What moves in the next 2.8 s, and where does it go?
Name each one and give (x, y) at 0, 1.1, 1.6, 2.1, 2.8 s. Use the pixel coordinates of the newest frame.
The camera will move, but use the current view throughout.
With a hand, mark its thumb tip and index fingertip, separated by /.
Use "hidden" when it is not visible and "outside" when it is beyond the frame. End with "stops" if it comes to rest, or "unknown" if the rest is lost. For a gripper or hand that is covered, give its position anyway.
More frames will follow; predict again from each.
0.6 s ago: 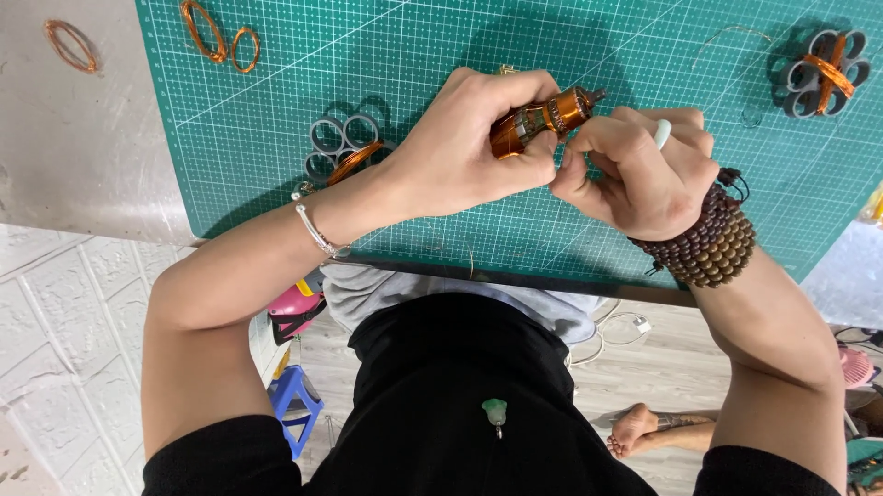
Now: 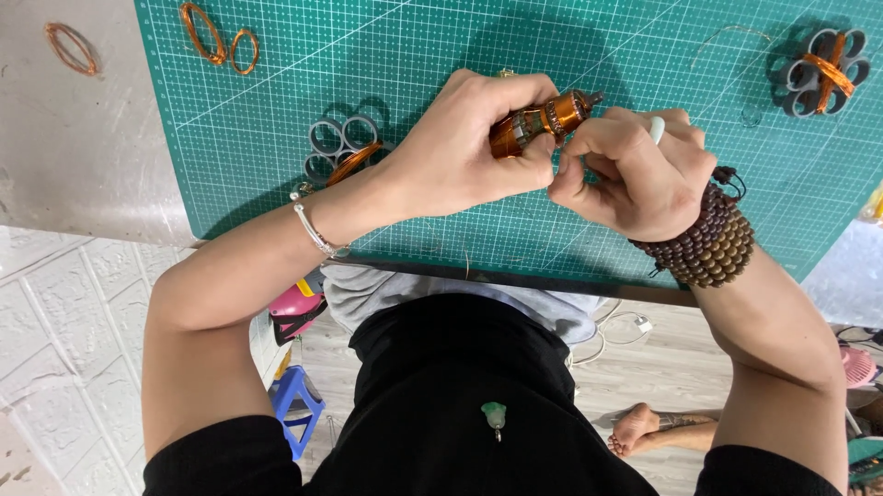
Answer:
copper wire-wrapped miniature tower: (539, 124) (541, 122) (541, 130) (533, 95) (531, 96)
left hand: (549, 149)/(530, 154) (551, 147)/(535, 156) (552, 155)/(531, 160) (549, 120)/(532, 124) (552, 116)/(535, 121)
right hand: (563, 149)/(579, 145) (555, 150)/(570, 145) (559, 148)/(572, 154) (580, 123)/(591, 128) (564, 136)/(568, 117)

